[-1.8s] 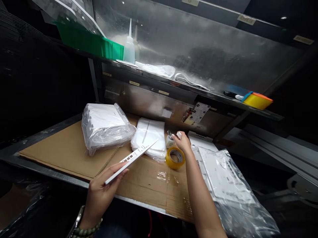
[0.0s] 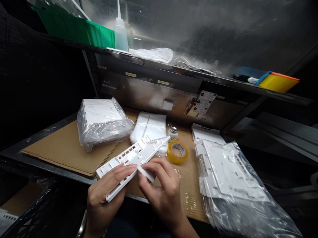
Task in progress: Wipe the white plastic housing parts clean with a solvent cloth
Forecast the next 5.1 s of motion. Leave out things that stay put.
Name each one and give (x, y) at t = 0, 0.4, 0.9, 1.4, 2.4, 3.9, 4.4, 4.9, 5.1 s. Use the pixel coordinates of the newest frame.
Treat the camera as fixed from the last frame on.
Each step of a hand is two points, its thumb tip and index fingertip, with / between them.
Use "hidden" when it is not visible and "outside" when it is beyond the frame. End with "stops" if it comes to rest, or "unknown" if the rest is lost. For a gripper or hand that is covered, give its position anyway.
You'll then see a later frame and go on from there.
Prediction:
white plastic housing panel: (133, 161) (134, 161) (135, 162) (139, 162) (139, 156) (116, 163) (123, 173) (128, 181) (137, 172)
small white wiping cloth: (146, 174) (157, 164) (150, 171) (191, 150) (146, 186) (173, 165) (179, 150) (182, 150) (182, 150)
left hand: (127, 178)/(136, 170) (129, 177)/(138, 171) (131, 179)/(138, 172) (133, 175)/(134, 169) (123, 150)/(133, 145) (84, 154)/(103, 149) unknown
right hand: (145, 172)/(143, 168) (151, 167)/(148, 165) (150, 169)/(146, 167) (187, 153)/(188, 151) (147, 189)/(144, 182) (174, 169)/(170, 164) (181, 153)/(179, 147) (184, 149)/(181, 146) (181, 154)/(181, 148)

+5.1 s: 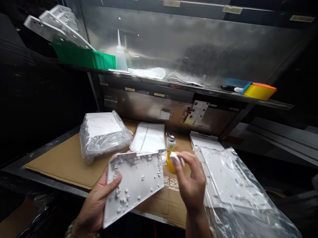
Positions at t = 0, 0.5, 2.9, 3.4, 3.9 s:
white plastic housing panel: (135, 182) (145, 179) outside (88, 236) (140, 211)
small white wiping cloth: (176, 158) (155, 160) hidden hidden hidden
left hand: (123, 176)/(115, 158) (149, 172)/(144, 156) outside unknown
right hand: (175, 161)/(175, 155) (161, 165)/(158, 159) unknown

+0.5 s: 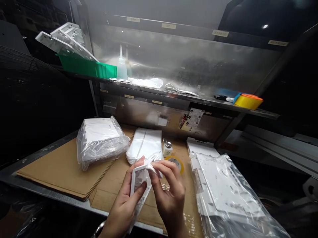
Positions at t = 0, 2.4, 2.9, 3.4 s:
white plastic housing panel: (141, 185) outside outside (135, 221)
left hand: (145, 178)/(141, 162) outside unknown

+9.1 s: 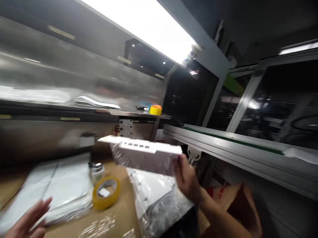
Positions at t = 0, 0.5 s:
white plastic housing panel: (144, 155) outside
right hand: (176, 163)/(173, 152) outside/(92, 221)

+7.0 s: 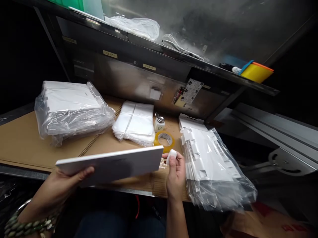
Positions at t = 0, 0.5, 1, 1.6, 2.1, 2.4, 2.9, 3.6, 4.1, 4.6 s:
white plastic housing panel: (113, 166) (118, 165) (131, 161) (120, 153) (118, 153) (109, 154) (100, 161) (104, 180) (120, 164) (130, 163)
small white wiping cloth: (171, 156) (171, 154) (181, 168) (122, 183) (88, 200) (156, 164) (152, 166) (159, 149) (141, 142) (151, 133)
left hand: (96, 165)/(96, 159) (93, 176)/(102, 168) unknown
right hand: (172, 155)/(169, 153) (172, 154)/(167, 155) (184, 165)/(178, 163) (124, 184)/(123, 175) (99, 199)/(91, 194) (153, 166)/(151, 161) (157, 166)/(154, 161) (161, 149)/(159, 144) (144, 147)/(141, 138) (155, 137)/(153, 130)

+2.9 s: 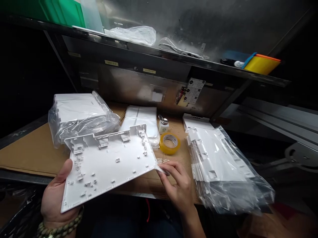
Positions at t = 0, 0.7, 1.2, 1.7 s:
white plastic housing panel: (109, 167) (114, 185) (128, 169) (137, 168)
small white wiping cloth: (160, 169) (165, 151) (147, 147) (156, 137)
left hand: (69, 162)/(85, 146) (79, 179)/(92, 167) (126, 163)/(120, 141) (133, 160)/(125, 139)
right hand: (164, 169)/(161, 164) (167, 152)/(165, 147) (150, 151)/(146, 142) (160, 140)/(157, 133)

